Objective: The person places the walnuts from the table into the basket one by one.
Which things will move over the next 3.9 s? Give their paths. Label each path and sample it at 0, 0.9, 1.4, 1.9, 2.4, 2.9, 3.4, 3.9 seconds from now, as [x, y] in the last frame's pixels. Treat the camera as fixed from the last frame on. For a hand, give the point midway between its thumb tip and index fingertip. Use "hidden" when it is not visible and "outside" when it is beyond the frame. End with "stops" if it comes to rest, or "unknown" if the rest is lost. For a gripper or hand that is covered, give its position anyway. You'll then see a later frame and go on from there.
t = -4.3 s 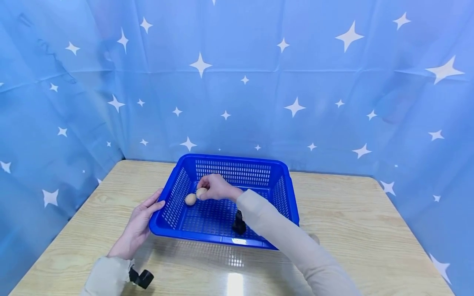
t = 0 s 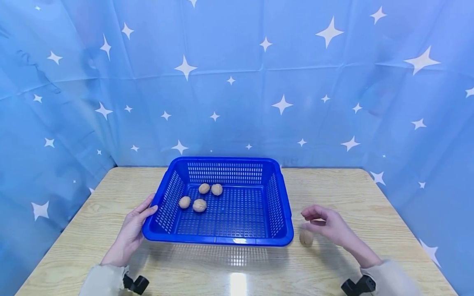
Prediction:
light brown walnut: [307, 238] [307, 236] [301, 232] [298, 229] [301, 225] [305, 197] [274, 181] [243, 175]
right hand: [309, 221] [309, 235] [311, 232] [302, 230] [304, 225] [307, 197] [277, 181] [246, 176]

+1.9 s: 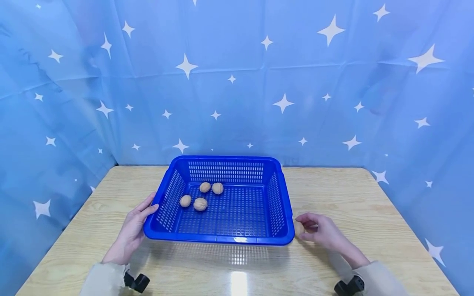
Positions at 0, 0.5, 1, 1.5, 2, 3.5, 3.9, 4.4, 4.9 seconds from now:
light brown walnut: [298, 229] [302, 225] [306, 196] [275, 180] [244, 174] [216, 206] stops
right hand: [302, 229] [305, 224] [308, 196] [278, 180] [247, 175] [219, 208] [220, 208] [218, 196] [234, 186]

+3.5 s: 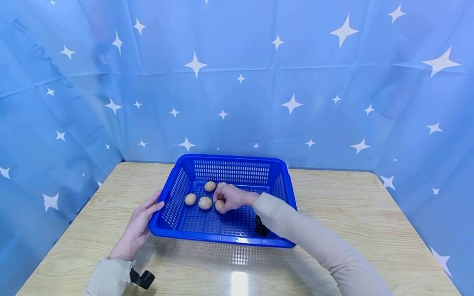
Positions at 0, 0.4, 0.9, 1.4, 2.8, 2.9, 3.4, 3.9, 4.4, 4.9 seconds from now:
light brown walnut: hidden hidden hidden hidden hidden hidden hidden hidden [306, 225] [310, 201]
right hand: [224, 207] [225, 208] [223, 196] [240, 186] [304, 218] [302, 223] unknown

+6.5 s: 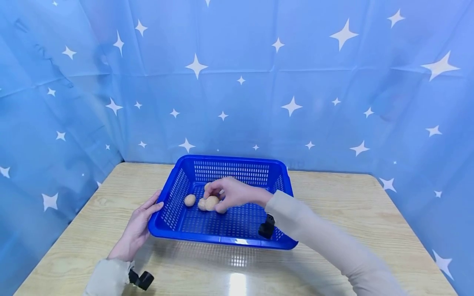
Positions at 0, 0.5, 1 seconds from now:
light brown walnut: [212, 203] [201, 212] hidden
right hand: [217, 205] [205, 215] unknown

